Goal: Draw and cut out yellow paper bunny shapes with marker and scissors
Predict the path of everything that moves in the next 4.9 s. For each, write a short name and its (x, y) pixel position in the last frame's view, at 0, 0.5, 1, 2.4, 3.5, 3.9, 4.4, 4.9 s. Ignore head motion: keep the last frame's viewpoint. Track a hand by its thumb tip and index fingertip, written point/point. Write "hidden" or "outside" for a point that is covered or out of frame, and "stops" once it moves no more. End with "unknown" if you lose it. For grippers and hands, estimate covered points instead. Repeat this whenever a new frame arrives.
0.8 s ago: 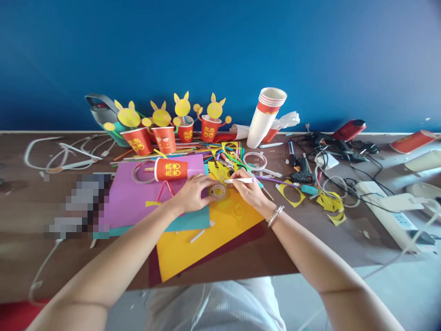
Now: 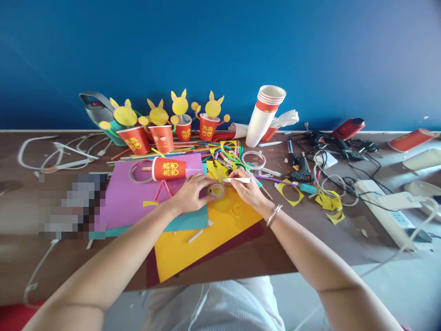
white marker with purple end: (238, 180) (238, 179) (238, 178) (232, 185) stops
left hand: (216, 197)/(220, 183) (216, 196)/(219, 182) (216, 197)/(220, 182) (212, 196)/(218, 181) (203, 191)/(208, 189) (204, 192)/(208, 190) (203, 191)/(209, 187) (202, 188)/(210, 181)
right hand: (233, 180)/(231, 181) (233, 180)/(231, 180) (233, 177)/(235, 181) (225, 195)/(221, 179) (227, 197)/(218, 181) (227, 198)/(218, 180) (226, 198)/(218, 181) (223, 198)/(217, 178)

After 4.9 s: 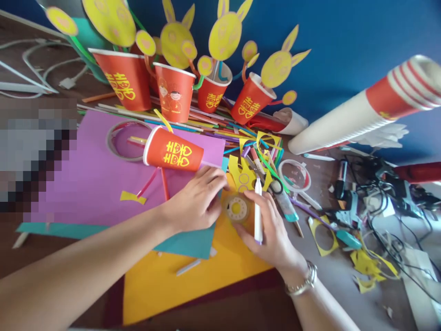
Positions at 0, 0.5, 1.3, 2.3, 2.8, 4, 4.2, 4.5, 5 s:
white marker with purple end: (258, 211) (258, 216) (260, 207) (290, 209) (281, 207) (283, 215) (289, 226) (286, 234) (281, 253)
left hand: (215, 198)/(230, 192) (236, 222)/(241, 195) (240, 220)/(237, 196) (238, 225)/(238, 198) (239, 222)/(238, 196) (239, 223)/(238, 197) (240, 222)/(239, 199) (238, 222)/(239, 197) (240, 227)/(239, 198)
right hand: (240, 223)/(244, 194) (250, 227)/(248, 197) (257, 222)/(250, 193) (289, 198)/(282, 209) (281, 194)/(278, 208) (281, 208)/(285, 223) (278, 228)/(280, 229) (275, 240)/(266, 238) (275, 253)/(274, 250)

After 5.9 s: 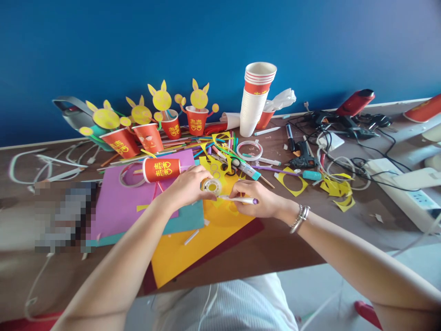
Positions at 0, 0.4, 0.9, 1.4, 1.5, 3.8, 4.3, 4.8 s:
white marker with purple end: (240, 200) (241, 191) (247, 174) (217, 181) (216, 182) (198, 175) (215, 176) (216, 177)
right hand: (239, 203)/(235, 203) (241, 197)/(237, 195) (240, 178)/(233, 177) (221, 193)/(210, 178) (219, 192)/(210, 178) (191, 181)/(187, 182) (221, 183)/(202, 181) (225, 180)/(206, 180)

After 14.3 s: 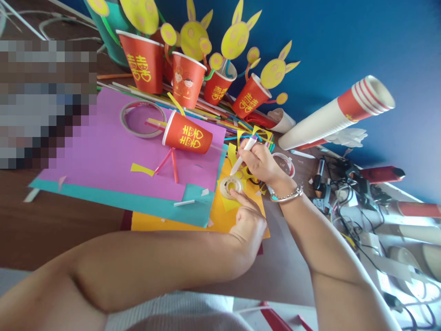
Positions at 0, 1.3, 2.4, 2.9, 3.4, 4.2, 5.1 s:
white marker with purple end: (243, 156) (280, 175) (258, 136) (263, 170) (302, 168) (271, 156) (225, 183)
yellow paper scrap with drawn circles: (234, 158) (234, 158) (234, 158) (234, 158) (250, 172) (214, 129) (207, 125)
left hand: (236, 216)/(248, 198) (246, 196)/(255, 203) (222, 225)/(228, 221) (222, 228)/(232, 225) (224, 205)/(231, 201) (217, 171)/(210, 171) (205, 161)/(198, 166)
right hand: (240, 151)/(243, 159) (267, 171)/(263, 162) (239, 153)/(243, 133) (245, 188)/(246, 174) (274, 177)/(283, 164) (257, 177)/(245, 168) (245, 176)/(243, 172)

